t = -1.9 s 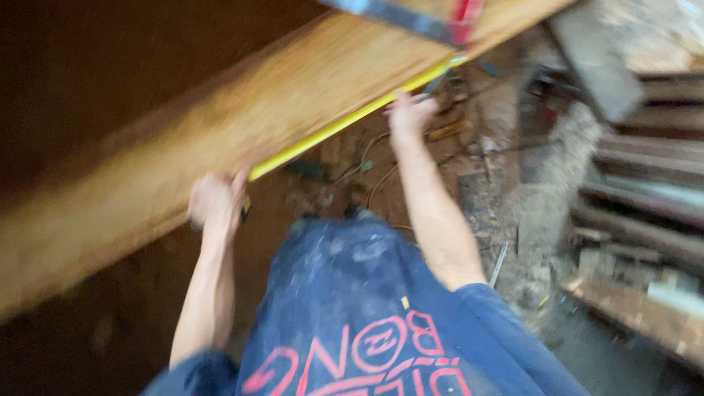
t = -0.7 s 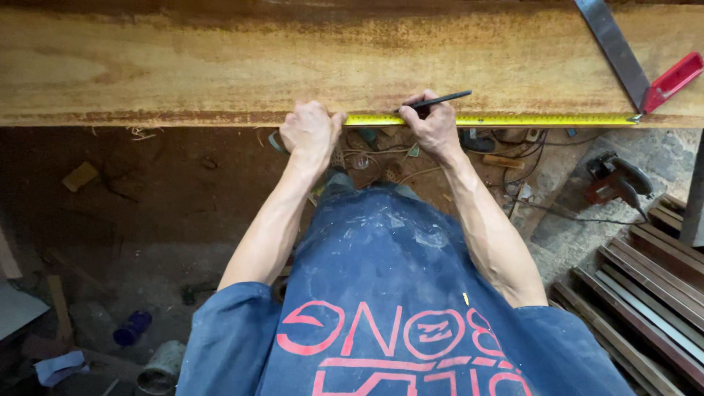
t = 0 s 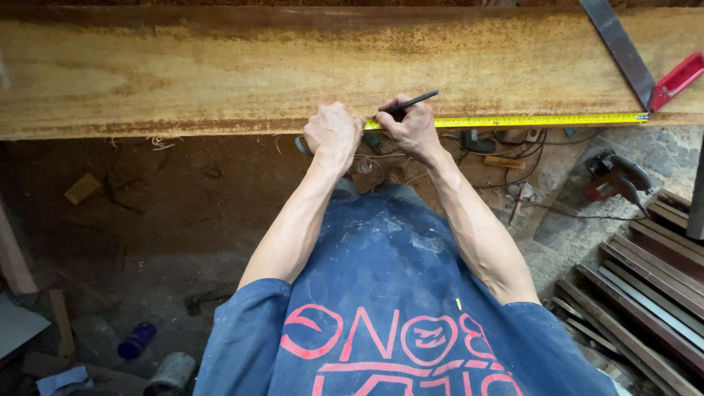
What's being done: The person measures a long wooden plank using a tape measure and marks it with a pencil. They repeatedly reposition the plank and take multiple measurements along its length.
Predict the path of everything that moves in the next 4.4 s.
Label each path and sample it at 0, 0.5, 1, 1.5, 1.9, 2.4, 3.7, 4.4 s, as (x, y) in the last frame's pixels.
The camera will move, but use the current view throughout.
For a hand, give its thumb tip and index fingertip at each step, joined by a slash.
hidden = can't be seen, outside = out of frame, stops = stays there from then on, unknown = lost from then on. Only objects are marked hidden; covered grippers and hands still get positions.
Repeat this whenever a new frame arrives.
yellow and black tape measure: (312, 143) (312, 141) (312, 138) (310, 226) (241, 215) (122, 155) (48, 141) (25, 144)
dark pencil: (407, 103) (409, 103) (408, 102) (431, 193) (346, 178) (299, 121) (327, 117) (99, 100)
left hand: (362, 119)/(342, 120) (361, 118)/(345, 122) (365, 119)/(344, 117) (333, 209)/(324, 206) (265, 196)/(256, 191) (141, 130)/(133, 126) (74, 119)/(45, 112) (71, 119)/(49, 113)
right hand: (380, 114)/(383, 111) (378, 115)/(380, 113) (378, 109)/(381, 107) (410, 186)/(410, 188) (312, 174)/(326, 189) (263, 111)/(268, 129) (294, 112)/(294, 127) (73, 114)/(78, 110)

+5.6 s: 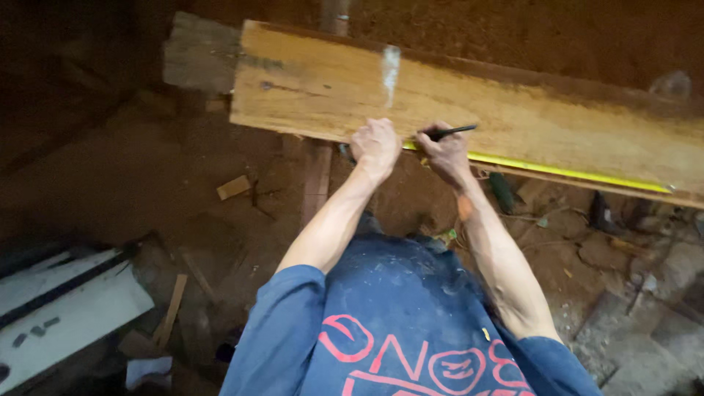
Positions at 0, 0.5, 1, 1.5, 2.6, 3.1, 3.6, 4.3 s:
yellow and black tape measure: (352, 151) (364, 196) (403, 213) (453, 230) (496, 237) (618, 250) outside outside
dark pencil: (449, 132) (506, 157) (549, 188) (590, 218) (627, 157) outside outside outside
left hand: (397, 134)/(381, 130) (394, 177)/(380, 178) (424, 190)/(414, 200) (484, 213)/(467, 214) (513, 209)/(501, 215) (647, 225)/(626, 228) outside outside
right hand: (420, 132)/(420, 132) (480, 148)/(471, 155) (437, 186)/(443, 195) (579, 231)/(568, 224) (621, 182)/(630, 168) outside outside outside

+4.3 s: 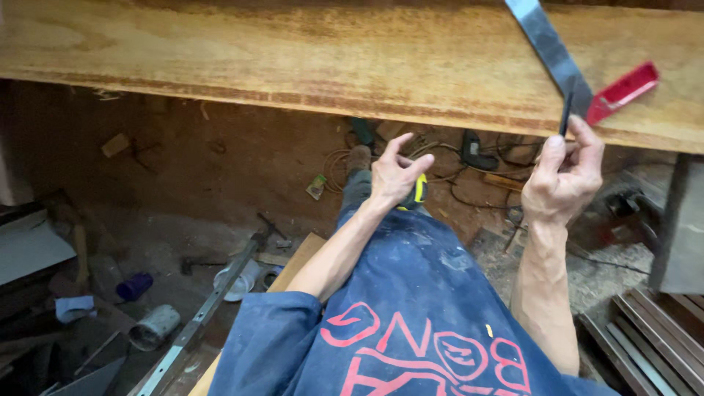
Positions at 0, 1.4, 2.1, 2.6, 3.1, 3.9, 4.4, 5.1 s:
yellow and black tape measure: (416, 191) (512, 197) (511, 170) (441, 139) (388, 138) (354, 177) (328, 158) (392, 177)
dark pencil: (565, 110) hidden hidden hidden (407, 59) (314, 68) (319, 106) (270, 156)
try square with red handle: (572, 79) (572, 79) (572, 79) (563, 58) (401, 48) (296, 62) (252, 59) (252, 59)
left hand: (428, 161)/(407, 136) (540, 170)/(528, 152) (546, 143)/(523, 146) (465, 100)/(453, 99) (380, 94)/(382, 98) (322, 161)/(332, 162) (324, 120)/(326, 116) (407, 144)/(397, 139)
right hand: (554, 137)/(567, 122) (569, 177)/(562, 172) outside (548, 94)/(574, 80) (409, 85)/(427, 67) (321, 82)/(324, 59) (329, 134)/(326, 131) (399, 153)/(405, 141)

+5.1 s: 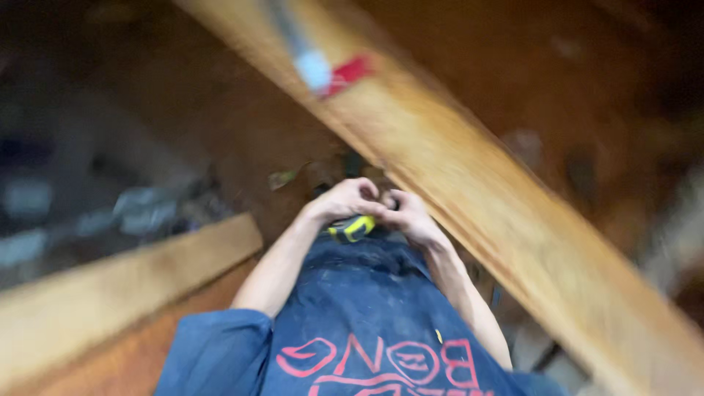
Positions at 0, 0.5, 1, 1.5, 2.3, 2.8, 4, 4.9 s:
yellow and black tape measure: (353, 228) (225, 213) (97, 302) (20, 357) (91, 378) (191, 355) (304, 154) (354, 198)
dark pencil: (265, 141) (220, 145) (15, 250) outside outside outside (505, 147) (471, 80)
pale wooden plank with dark corner patch: (110, 290) (110, 290) (110, 290) outside outside outside (444, 172) (423, 112)
left hand: (381, 211)/(377, 200) (186, 203)/(211, 197) (44, 328)/(66, 313) outside outside outside/(220, 393) (349, 132)/(344, 148) (374, 157)/(365, 176)
right hand: (372, 214)/(383, 208) (231, 163)/(230, 169) (39, 265)/(61, 257) outside outside outside (469, 133)/(457, 184) (448, 90)/(458, 118)

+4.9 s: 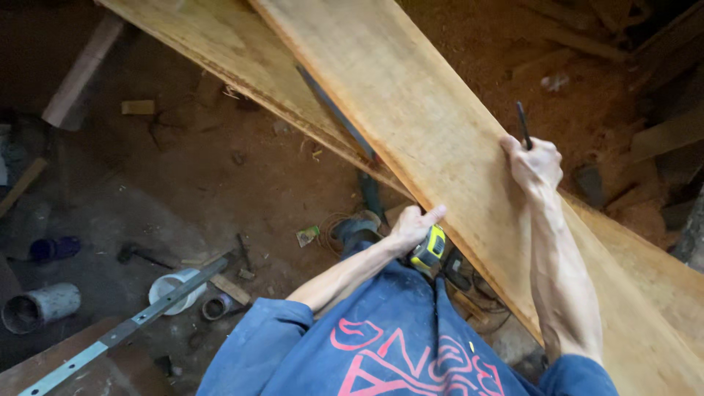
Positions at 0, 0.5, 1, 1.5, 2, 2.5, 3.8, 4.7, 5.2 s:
yellow and black tape measure: (429, 250) (410, 249) (392, 249) (466, 261) (526, 292) (532, 286) (246, 107) outside outside
dark pencil: (525, 126) (485, 111) (506, 79) (539, 279) (600, 329) (660, 351) (349, 126) (210, 25) outside
pale wooden plank with dark corner patch: (451, 154) (422, 175) (445, 202) (361, 143) stops
left hand: (443, 208)/(432, 226) (423, 214)/(416, 236) (432, 227)/(422, 240) (496, 269)/(490, 259) (564, 302)/(541, 299) (583, 301)/(556, 293) (291, 104)/(273, 99) outside outside
right hand: (505, 139)/(517, 160) (468, 131)/(492, 128) (500, 114)/(504, 133) (503, 284)/(510, 291) (580, 303)/(569, 318) (635, 323)/(625, 334) (323, 133)/(332, 145) (188, 38)/(196, 49) (131, 7)/outside

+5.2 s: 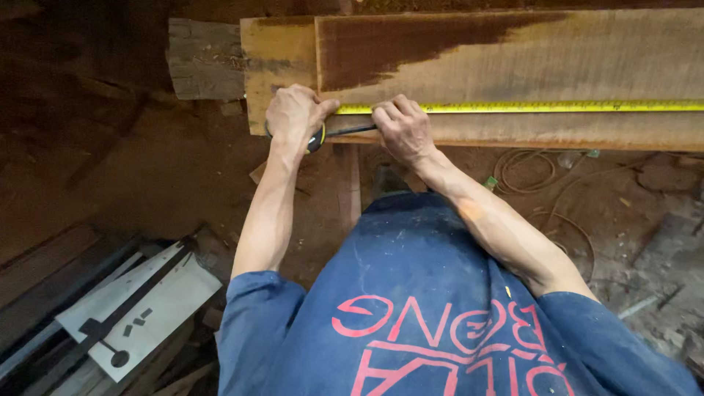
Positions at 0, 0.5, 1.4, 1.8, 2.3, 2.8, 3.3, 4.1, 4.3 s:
yellow and black tape measure: (311, 134) (298, 129) (296, 129) (289, 126) (288, 126) (282, 124) (293, 124) (277, 122) (278, 122)
dark pencil: (352, 130) (444, 118) (356, 125) (423, 119) (344, 122) (404, 124) (355, 114) (411, 124) (412, 125)
left hand: (339, 105)/(316, 106) (326, 98)/(306, 102) (322, 99)/(300, 105) (317, 95)/(297, 103) (319, 97)/(299, 102) (309, 95)/(293, 98) (326, 95)/(307, 101) (307, 94)/(288, 97) (309, 93)/(290, 96)
right hand: (384, 121)/(381, 116) (473, 107)/(471, 104) (387, 113)/(385, 109) (449, 112)/(445, 108) (370, 108)/(367, 105) (435, 108)/(431, 107) (374, 107)/(376, 103) (434, 105)/(436, 108) (432, 104)/(433, 108)

